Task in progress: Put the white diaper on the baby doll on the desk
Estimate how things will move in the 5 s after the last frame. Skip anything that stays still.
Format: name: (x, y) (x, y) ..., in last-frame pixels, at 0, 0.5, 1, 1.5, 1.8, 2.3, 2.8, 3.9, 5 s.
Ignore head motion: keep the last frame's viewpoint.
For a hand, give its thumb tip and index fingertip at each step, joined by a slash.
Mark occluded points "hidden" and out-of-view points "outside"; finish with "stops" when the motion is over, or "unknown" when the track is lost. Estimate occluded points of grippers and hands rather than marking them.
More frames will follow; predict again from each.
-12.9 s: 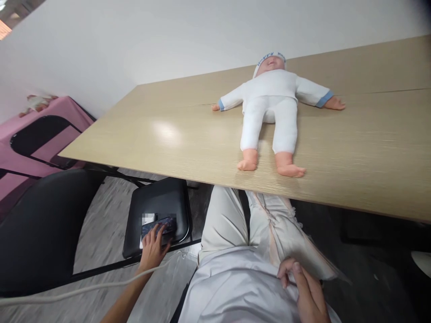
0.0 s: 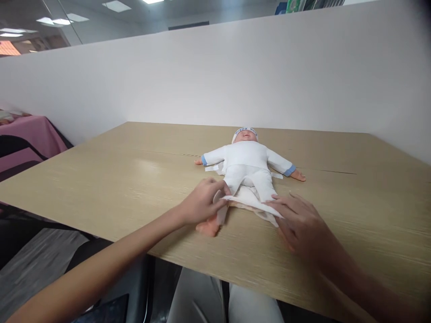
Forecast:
white diaper: (248, 199) (249, 166) (246, 179) (243, 182) (245, 182) (243, 181) (243, 180) (243, 181) (248, 182)
left hand: (231, 201)/(230, 200) (241, 143)/(233, 151) (237, 152)/(229, 163) (281, 176)/(275, 173) (276, 184)/(269, 171) (273, 185)/(270, 167) (272, 179)/(275, 150) (222, 159)/(212, 167) (235, 160)/(232, 160)
right hand: (278, 216)/(265, 208) (266, 152)/(262, 158) (266, 162)/(264, 168) (278, 187)/(286, 190) (277, 189)/(290, 199) (263, 167)/(276, 175) (266, 176)/(260, 168) unknown

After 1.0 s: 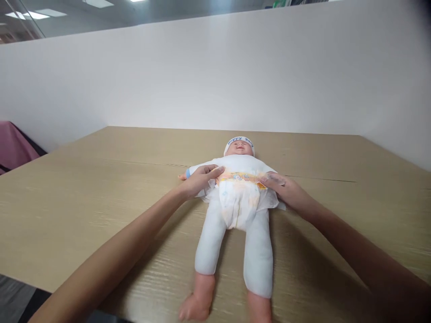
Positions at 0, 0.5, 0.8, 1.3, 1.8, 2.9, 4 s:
left hand: (228, 167)/(219, 179) (280, 197)/(273, 191) (275, 205)/(266, 186) (271, 205)/(267, 182) (269, 199)/(271, 163) (210, 175)/(198, 185) (226, 176)/(223, 174)
right hand: (261, 177)/(259, 182) (276, 204)/(285, 206) (274, 207)/(290, 217) (258, 183)/(273, 192) (263, 198)/(255, 186) unknown

